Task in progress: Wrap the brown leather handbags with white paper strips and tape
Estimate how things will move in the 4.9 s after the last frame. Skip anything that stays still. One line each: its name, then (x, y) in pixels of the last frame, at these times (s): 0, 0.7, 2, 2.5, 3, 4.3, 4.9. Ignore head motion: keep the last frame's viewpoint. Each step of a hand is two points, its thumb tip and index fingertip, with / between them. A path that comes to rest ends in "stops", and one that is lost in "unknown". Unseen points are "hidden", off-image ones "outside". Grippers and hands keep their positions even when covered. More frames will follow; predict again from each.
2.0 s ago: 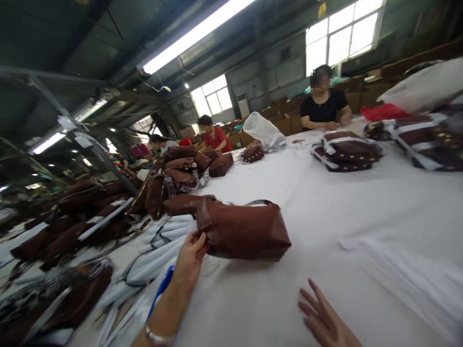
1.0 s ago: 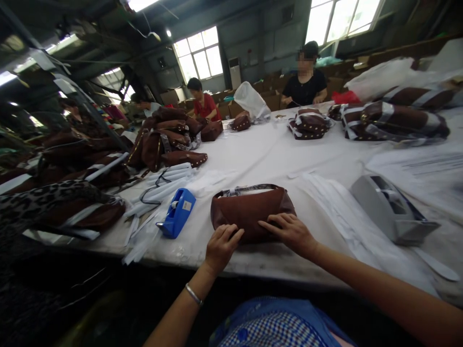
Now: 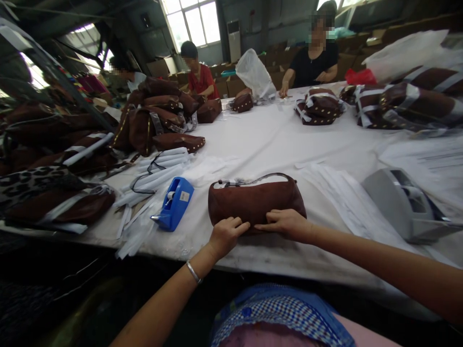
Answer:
brown leather handbag: (256, 205) (253, 204) (253, 200) (254, 199) (234, 188) (263, 213) (262, 210)
left hand: (241, 226)/(248, 223) (233, 227)/(238, 227) (248, 214)/(242, 193) (243, 212)/(235, 192) unknown
right hand: (270, 224)/(254, 225) (271, 223)/(255, 224) (257, 210)/(250, 194) (303, 191)/(281, 193) (265, 197)/(252, 176) (269, 228)/(260, 205) (260, 230)/(251, 212)

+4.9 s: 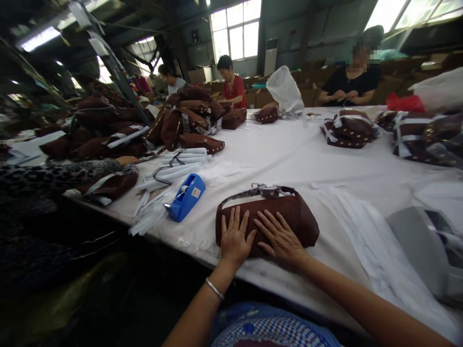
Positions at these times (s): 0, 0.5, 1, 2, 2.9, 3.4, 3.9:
brown leather handbag: (265, 222) (266, 222) (265, 226) (262, 220) (265, 222) (261, 218) (257, 214)
rolled white paper tube: hidden hidden hidden hidden hidden (169, 170) (198, 163)
left hand: (253, 230)/(248, 211) (258, 233)/(258, 216) (260, 234)/(261, 217) (243, 238)/(233, 217) (264, 246)/(264, 224) unknown
right hand: (260, 242)/(254, 222) (269, 236)/(267, 215) (286, 219)/(301, 195) (251, 230)/(246, 209) (273, 220)/(266, 204) (182, 170)/(181, 165) (221, 161)/(218, 158)

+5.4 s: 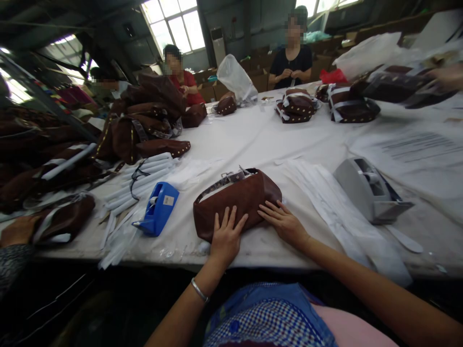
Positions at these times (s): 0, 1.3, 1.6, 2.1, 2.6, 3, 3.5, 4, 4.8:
brown leather handbag: (237, 205) (237, 205) (237, 204) (232, 207) (221, 205) stops
rolled white paper tube: hidden hidden hidden (268, 211) (257, 197) (256, 205) stops
flat white paper strip: hidden hidden hidden hidden hidden (331, 200) (331, 202) (326, 204) (313, 192)
left hand: (239, 231)/(248, 212) (245, 227)/(252, 222) (240, 227)/(249, 213) (242, 227)/(249, 212) (235, 219)/(238, 204) (231, 218)/(239, 205) stops
right hand: (275, 219)/(256, 211) (276, 223)/(263, 211) (277, 223)/(268, 216) (266, 216)/(264, 215) (259, 212)/(258, 203) (325, 230)/(319, 220) (340, 227)/(337, 224) (321, 211)/(319, 199) (324, 172)/(322, 164)

